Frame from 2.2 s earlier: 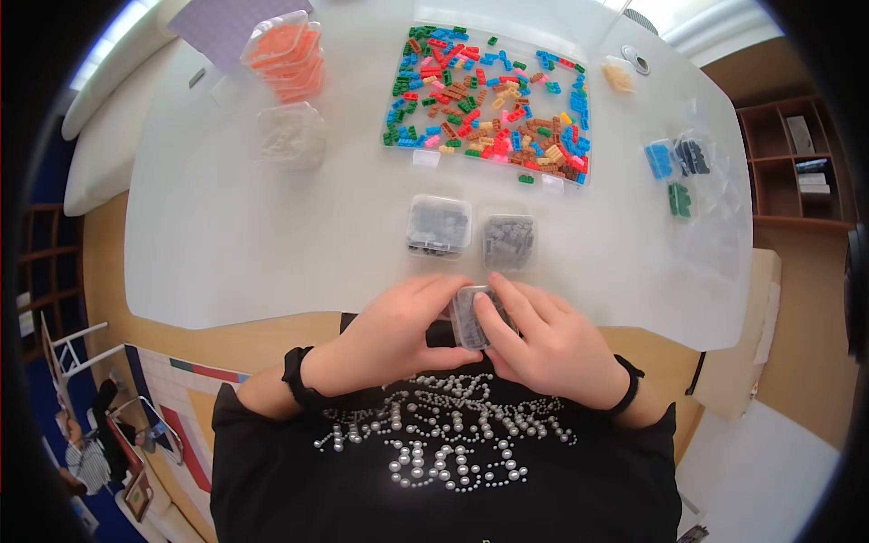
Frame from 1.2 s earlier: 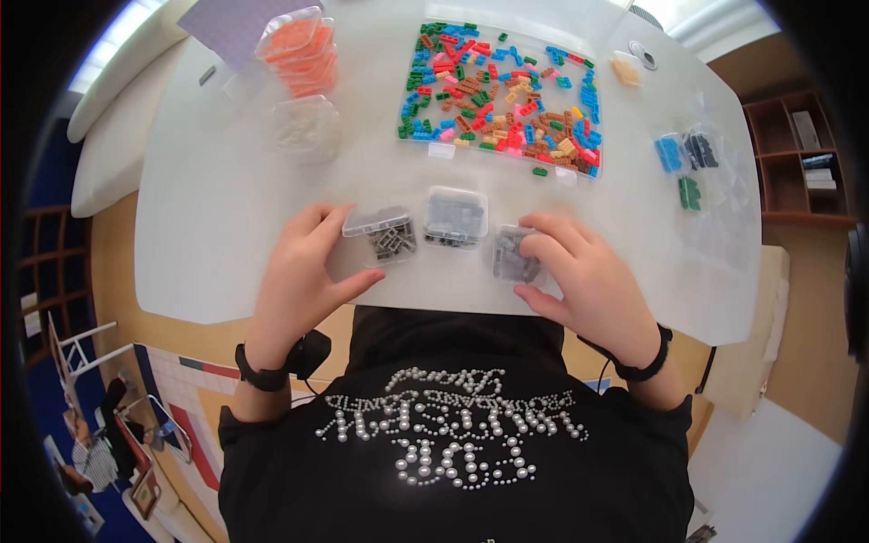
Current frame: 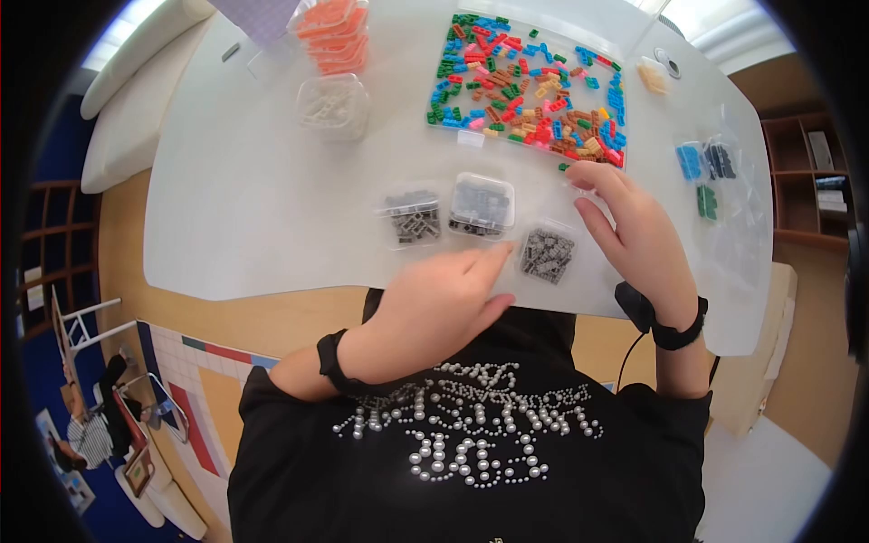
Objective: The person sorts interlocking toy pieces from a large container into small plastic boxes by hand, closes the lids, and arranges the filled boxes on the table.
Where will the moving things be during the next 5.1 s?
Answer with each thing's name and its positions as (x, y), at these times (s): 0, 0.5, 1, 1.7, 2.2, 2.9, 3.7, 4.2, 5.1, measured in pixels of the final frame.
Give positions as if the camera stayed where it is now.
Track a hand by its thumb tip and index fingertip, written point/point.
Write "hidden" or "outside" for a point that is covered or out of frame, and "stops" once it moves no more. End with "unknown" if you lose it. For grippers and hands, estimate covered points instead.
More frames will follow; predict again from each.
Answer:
left hand: (507, 311)/(512, 255) (456, 248)/(455, 241) (459, 247)/(455, 248) (455, 228)/(454, 219) (451, 228)/(452, 220) (387, 220)/(385, 207) (388, 235)/(382, 210) (379, 231)/(378, 207) (477, 222)/(479, 209)
right hand: (579, 203)/(577, 176) (519, 178)/(531, 169) (519, 250)/(500, 225) (504, 229)/(493, 216) (520, 220)/(509, 210) (432, 243)/(436, 235) (391, 227)/(391, 214) (560, 248)/(562, 237) (595, 246)/(606, 224)

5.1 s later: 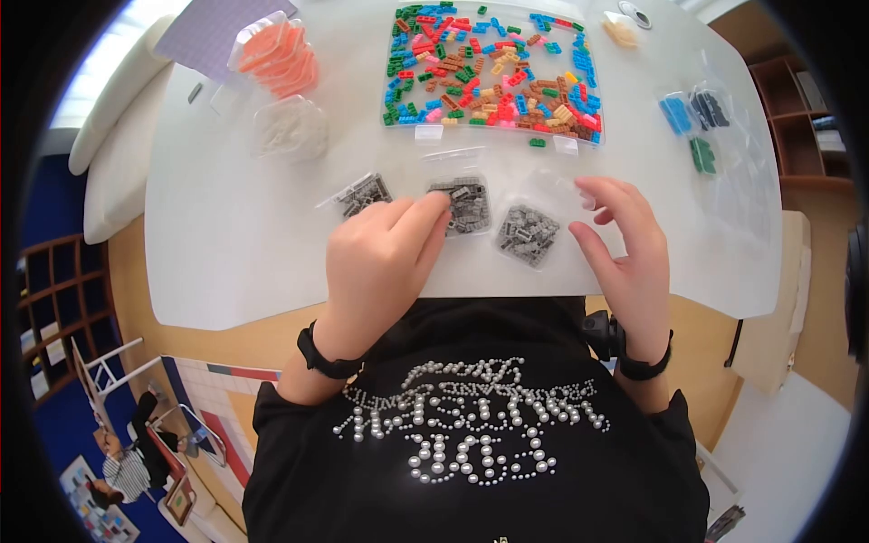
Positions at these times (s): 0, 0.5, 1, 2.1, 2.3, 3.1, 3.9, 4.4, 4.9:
small clear box of gray pieces: (364, 197) (364, 197) (368, 202) (360, 214) (361, 217) (354, 214) (230, 173) (233, 133) (233, 133)
small clear box of gray pieces: (527, 233) (530, 239) (550, 208) (440, 207) (408, 203) (375, 217) (254, 173) hidden hidden
small clear box of gray pieces: (462, 206) (462, 206) (462, 206) (462, 206) (462, 206) (391, 222) (263, 175) hidden hidden
left hand: (444, 218)/(441, 204) (310, 162)/(301, 137) (375, 213)/(363, 173) (367, 249)/(338, 171) (361, 249)/(338, 170) (378, 249)/(341, 155) (252, 205)/(231, 143) (241, 176)/(226, 107) (392, 374)/(423, 315)
right hand: (576, 222)/(584, 196) (542, 281)/(558, 252) (550, 246)/(574, 206) (457, 243)/(416, 176) (424, 241)/(377, 167) (434, 246)/(383, 143) (548, 262)/(553, 181) (554, 256)/(560, 189) (559, 249)/(556, 196)

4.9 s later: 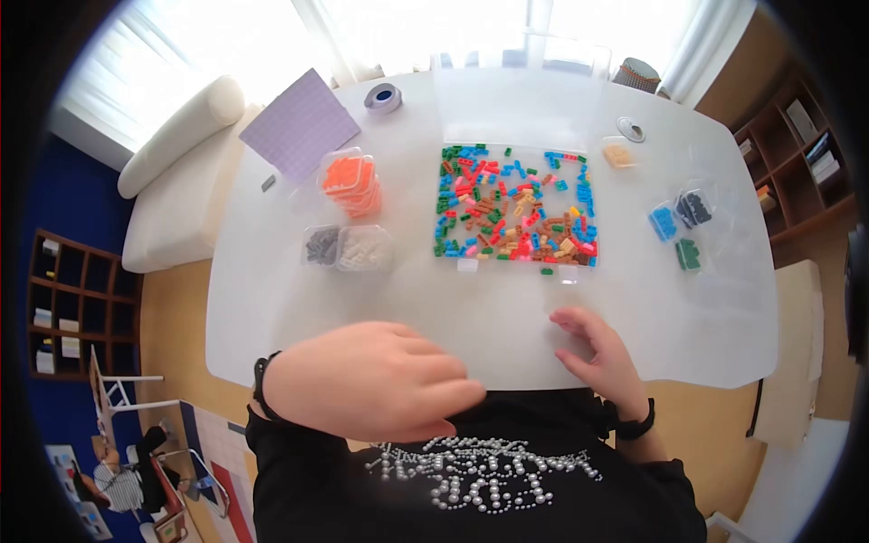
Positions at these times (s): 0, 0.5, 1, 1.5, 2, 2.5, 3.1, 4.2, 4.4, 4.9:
small clear box of orange pieces: (344, 174) (344, 174) (344, 170) (342, 231) (447, 314) (454, 331) stops
small clear box of orange pieces: (352, 186) (352, 186) (352, 186) (352, 186) (344, 193) (478, 260) (518, 321) (531, 312) stops
small clear box of orange pieces: hidden hidden hidden (354, 190) (354, 190) (354, 190) (359, 189) (513, 375) (528, 375) (449, 318)
small clear box of orange pieces: hidden hidden hidden hidden hidden (331, 196) (364, 198) (513, 383) (529, 382) (460, 325)
small clear box for orange pieces: hidden hidden hidden hidden hidden hidden hidden (515, 390) (536, 387) (569, 331)
left hand: (441, 428)/(464, 393) (422, 265)/(415, 231) (347, 197)/(348, 145) (362, 262)/(339, 191) (448, 340)/(437, 288) (342, 240)/(327, 203) (357, 211)/(364, 175) (508, 382)/(520, 353) (519, 383)/(539, 349) (446, 350)/(473, 280)
right hand: (560, 353)/(558, 313) (498, 318)/(482, 282) (528, 330)/(509, 300) (538, 315)/(526, 284) (371, 190)/(332, 168) (489, 289)/(458, 231) (514, 328)/(496, 258) (557, 364)/(559, 311) (551, 386)/(558, 328) (561, 361)/(577, 304)

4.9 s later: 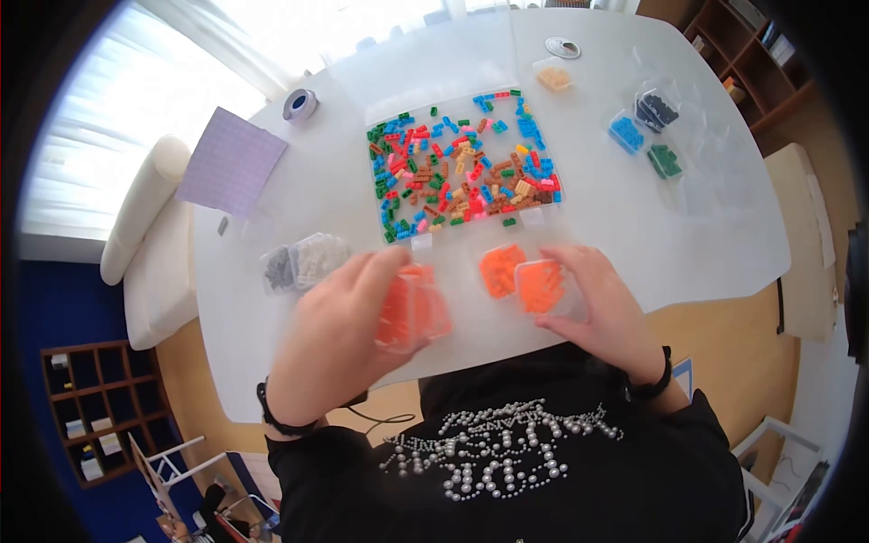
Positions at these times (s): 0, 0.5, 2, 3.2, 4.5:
small clear box of orange pieces: (436, 316) (436, 316) (436, 316) (468, 347) (467, 332)
small clear box of orange pieces: (399, 310) (375, 331) (373, 317) stops
small clear box of orange pieces: (414, 312) (382, 333) (339, 346) stops
small clear box for orange pieces: (539, 285) (560, 251) (474, 383) (536, 295) hidden
left hand: (411, 342)/(410, 262) (385, 351)/(370, 306) (503, 407)/(494, 336) (459, 368)/(437, 330) (475, 363)/(426, 301)
right hand: (546, 316)/(544, 250) (569, 275)/(565, 226) (515, 396)/(477, 370) (486, 371)/(460, 341) (477, 298)/(468, 291)

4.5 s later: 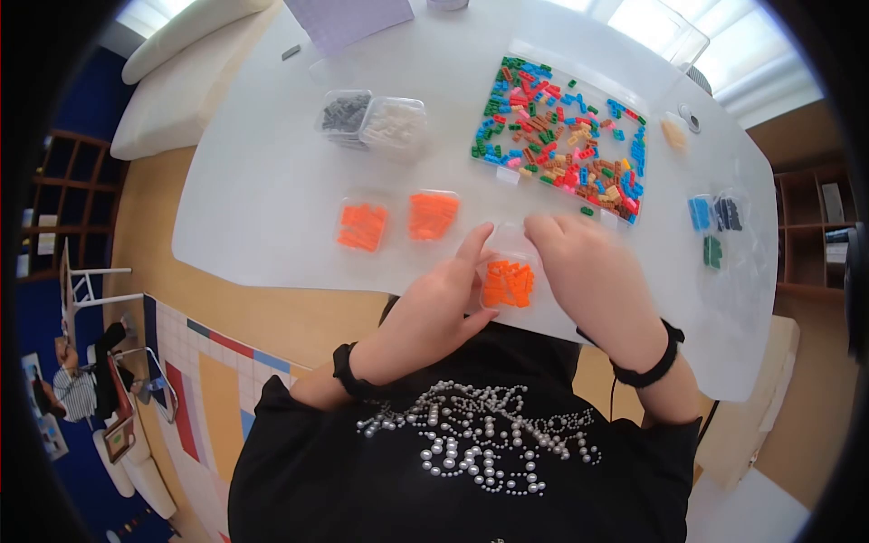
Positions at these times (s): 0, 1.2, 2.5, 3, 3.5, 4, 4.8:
small clear box of orange pieces: (508, 282) (498, 220) stops
small clear box for orange pieces: hidden (499, 315) (519, 226) (522, 222) (527, 244) (512, 248) (507, 224)
left hand: (497, 317)/(493, 230) (489, 326)/(517, 309) (507, 249)/(504, 208) (507, 249)/(507, 205) (506, 252)/(508, 208) (497, 246)/(492, 220) (484, 239)/(479, 219)
right hand: (547, 257)/(548, 244) (541, 305)/(532, 273) (576, 248)/(568, 215) (560, 221)/(561, 200) (570, 250)/(570, 225) (548, 278)/(558, 254) (553, 231)/(554, 222)

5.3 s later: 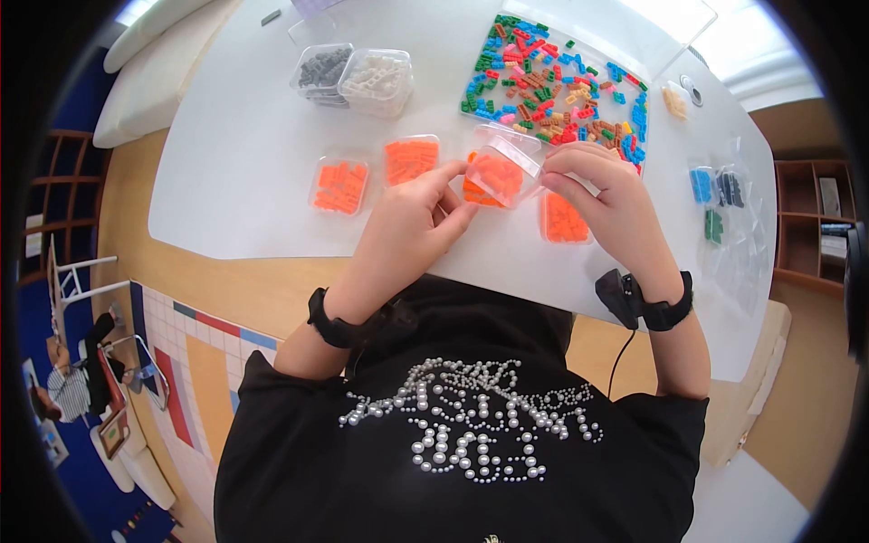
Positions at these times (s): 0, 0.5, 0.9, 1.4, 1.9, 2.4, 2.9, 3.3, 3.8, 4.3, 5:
small clear box of orange pieces: (411, 159) (411, 159) (411, 159) (411, 159) (411, 159) (411, 159) (411, 159) (411, 159) (411, 159) (423, 163) (506, 294)
small clear box for orange pieces: (500, 174) (507, 174) (507, 238) (559, 308) hidden hidden hidden hidden hidden hidden hidden
left hand: (468, 207)/(468, 170) (466, 215)/(462, 173) (485, 254)/(501, 201) (521, 298)/(540, 226) (489, 241)/(491, 217) (490, 241)/(491, 227) (490, 238)/(488, 226) (468, 232)/(460, 224) (423, 219)/(416, 209) (406, 200)/(393, 136) (506, 325)/(512, 271)
right hand: (546, 180)/(549, 172) (559, 184)/(560, 175) (573, 250)/(566, 226) (552, 338)/(545, 293) (670, 232)/(669, 200) (569, 181)/(562, 159) (513, 203)/(521, 183) (505, 216)/(492, 186) (599, 257)/(594, 239) (575, 254)/(569, 242) (528, 329)/(524, 289)

